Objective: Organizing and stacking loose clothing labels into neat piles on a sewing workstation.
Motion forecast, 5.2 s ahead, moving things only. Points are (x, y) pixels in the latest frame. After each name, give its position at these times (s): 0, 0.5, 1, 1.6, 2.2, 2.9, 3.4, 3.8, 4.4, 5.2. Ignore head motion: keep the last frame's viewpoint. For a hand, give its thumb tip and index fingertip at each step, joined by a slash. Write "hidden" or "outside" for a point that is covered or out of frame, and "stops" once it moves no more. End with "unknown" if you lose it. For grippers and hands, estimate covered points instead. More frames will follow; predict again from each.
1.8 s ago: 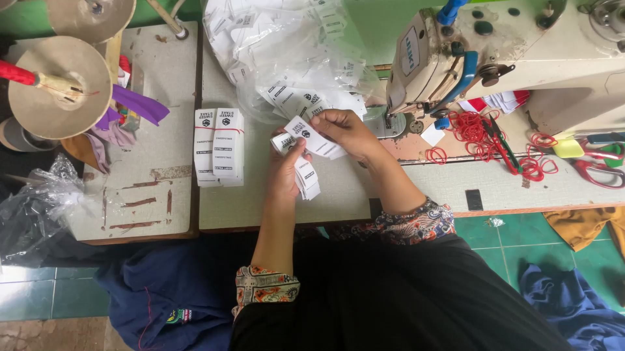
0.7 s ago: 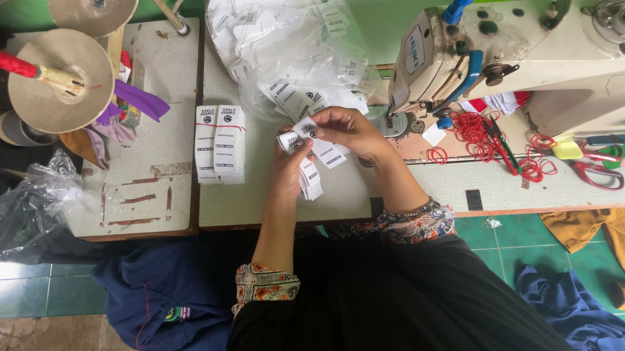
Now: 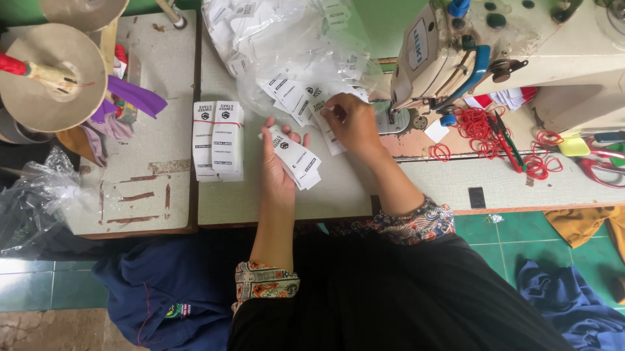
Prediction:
stack of white clothing labels: (295, 159) (294, 160) (293, 158) (297, 163) (289, 155) (289, 158) (289, 159) (295, 161) (293, 157) (311, 168)
white clothing label: (329, 135) (323, 124) (320, 124) (302, 150) hidden hidden hidden hidden hidden hidden
white clothing label: hidden hidden hidden hidden (328, 137) (318, 123) (318, 124) (297, 152) hidden hidden
left hand: (263, 129)/(270, 121) (269, 130)/(264, 118) (270, 129)/(269, 117) (278, 127)/(277, 116) (262, 130)/(263, 117) (262, 130)/(268, 120) (263, 130)/(269, 121) (272, 126)/(273, 118) (263, 126)/(270, 118) (322, 158)/(289, 112)
right hand: (327, 110)/(329, 104) (318, 131)/(325, 107) (323, 124)/(323, 116) (294, 137)/(298, 129) (325, 129)/(333, 119) (307, 128)/(320, 116) (318, 121)/(322, 116) (292, 130)/(296, 135) (297, 192)/(277, 133) (328, 147)/(303, 121)

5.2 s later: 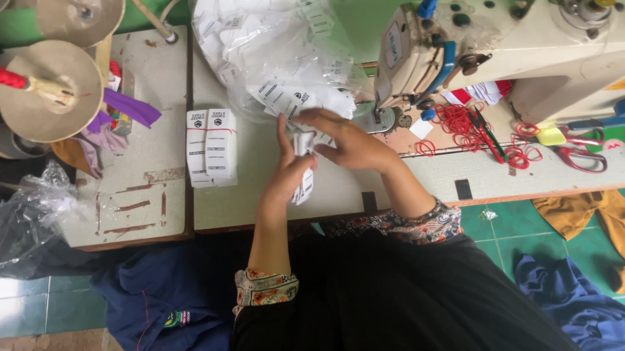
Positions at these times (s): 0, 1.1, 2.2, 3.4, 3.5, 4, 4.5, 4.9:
stack of white clothing labels: (303, 168) (317, 171) (283, 159) stops
white clothing label: hidden hidden (320, 138) (292, 157) (291, 156) hidden hidden hidden
white clothing label: hidden hidden hidden hidden hidden (319, 140) (314, 125) (319, 139)
left hand: (313, 158)/(279, 116) (309, 185)/(306, 176) (265, 128)/(273, 118) (267, 126)/(264, 117) (265, 127)/(264, 120) (259, 130)/(260, 123) stops
right hand: (317, 145)/(292, 121) (330, 178)/(324, 145) (306, 121)/(303, 111) (281, 128)/(281, 126) (277, 130)/(277, 129) (300, 118)/(294, 113) (305, 131)/(311, 116) (314, 125)/(315, 117)

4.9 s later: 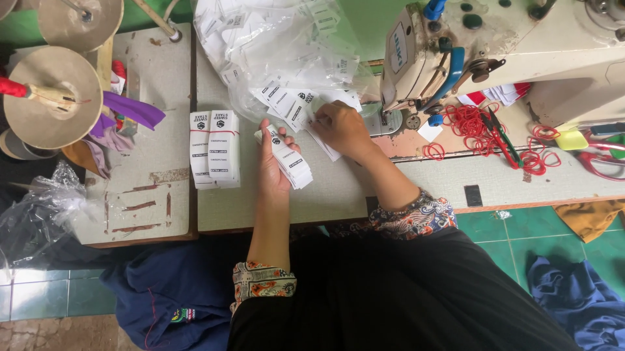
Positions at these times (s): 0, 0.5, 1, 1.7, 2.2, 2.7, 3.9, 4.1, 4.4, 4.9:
white clothing label: (323, 139) (314, 140) (314, 140) (317, 143) (294, 146) hidden hidden hidden hidden hidden
white clothing label: hidden hidden hidden hidden hidden hidden (322, 134) (286, 147) (292, 164) hidden
left hand: (263, 131)/(267, 120) (302, 130)/(278, 119) (300, 134)/(279, 120) (302, 133)/(281, 119) (275, 127)/(282, 117) (252, 131)/(246, 123) (259, 128)/(264, 118) (260, 130)/(267, 120) (268, 126)/(282, 123) (263, 135)/(258, 122)
right hand: (318, 125)/(320, 117) (302, 129)/(302, 124) (305, 134)/(297, 104) (307, 136)/(301, 131) (290, 137)/(288, 119) (293, 140)/(285, 134) (313, 115)/(310, 112) (296, 121)/(285, 124) (280, 135)/(272, 140) (317, 134)/(330, 122)

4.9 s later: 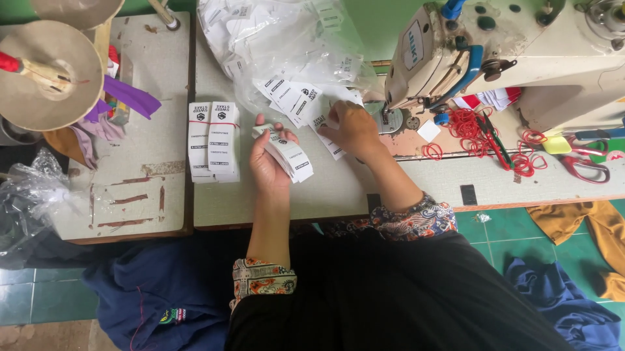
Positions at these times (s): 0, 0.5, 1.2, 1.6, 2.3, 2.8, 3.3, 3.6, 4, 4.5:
white clothing label: (329, 139) (329, 139) (329, 139) (328, 137) (290, 145) hidden hidden hidden hidden hidden
white clothing label: hidden hidden hidden hidden hidden (329, 135) (322, 126) (321, 125) (321, 125) (314, 135)
left hand: (265, 129)/(260, 117) (268, 131)/(262, 117) (270, 130)/(264, 116) (271, 131)/(265, 117) (262, 126)/(267, 115) (271, 125)/(270, 117) (273, 126)/(271, 118) (274, 126)/(272, 117) (273, 126)/(271, 117) (288, 129)/(278, 117)
right hand: (322, 130)/(334, 119) (321, 130)/(330, 117) (330, 117)/(329, 116) (328, 116)/(329, 115) (289, 125)/(286, 120) (324, 121)/(330, 103) (324, 123)/(326, 108) (325, 122)/(327, 111) (321, 122)/(322, 114) (311, 122)/(314, 120)

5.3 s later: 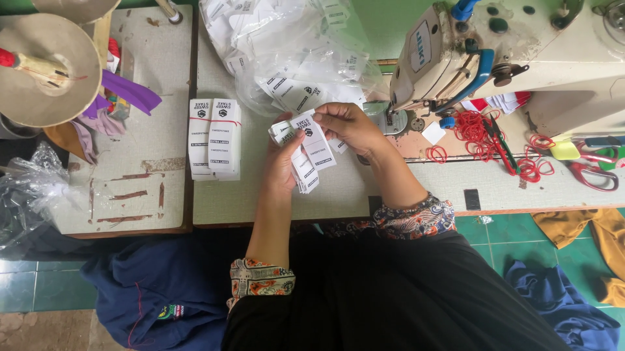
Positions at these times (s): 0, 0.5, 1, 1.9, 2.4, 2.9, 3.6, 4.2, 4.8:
stack of white clothing labels: (298, 164) (298, 162) (292, 158) stops
white clothing label: (313, 140) (312, 133) (292, 153) hidden hidden hidden hidden hidden hidden
white clothing label: hidden hidden hidden (331, 127) (330, 130) (284, 143) hidden hidden hidden
white clothing label: hidden hidden hidden hidden hidden hidden (331, 131) (329, 128) (309, 140)
left hand: (305, 131)/(289, 115) (292, 126)/(283, 115) (264, 122)/(271, 113) (266, 122)/(266, 114) (267, 122)/(268, 113) (251, 124)/(276, 114) (274, 122)/(276, 113) stops
right hand: (314, 117)/(309, 119) (309, 118)/(310, 122) (284, 133)/(290, 107) (328, 121)/(316, 104) (323, 109)/(316, 106) (277, 121)/(272, 122) (306, 98)/(296, 92) (326, 118)/(317, 104) (311, 125)/(306, 119)

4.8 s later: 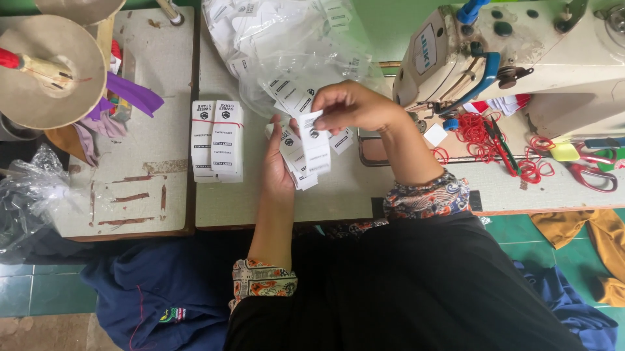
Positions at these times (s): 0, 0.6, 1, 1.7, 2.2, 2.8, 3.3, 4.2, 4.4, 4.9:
white clothing label: hidden (332, 129) (332, 131) (294, 150) (296, 154) hidden hidden hidden hidden hidden
white clothing label: hidden hidden hidden hidden hidden (332, 127) (329, 126) (296, 155) hidden hidden
white clothing label: hidden hidden hidden hidden hidden hidden hidden (333, 124) (333, 125) (320, 130)
left hand: (281, 125)/(279, 117) (274, 126)/(276, 116) (263, 126)/(278, 118) (255, 122)/(280, 112) (278, 123)/(285, 117) (277, 128)/(279, 118) (274, 127)/(278, 117) (270, 126)/(281, 117) stops
right hand: (316, 127)/(311, 122) (329, 115)/(318, 100) (325, 120)/(319, 107) (293, 129)/(287, 127) (292, 126)/(289, 126) (327, 116)/(322, 96) (323, 116)/(314, 102) (327, 104)/(321, 87) (324, 115)/(320, 98) (316, 107)/(311, 105)

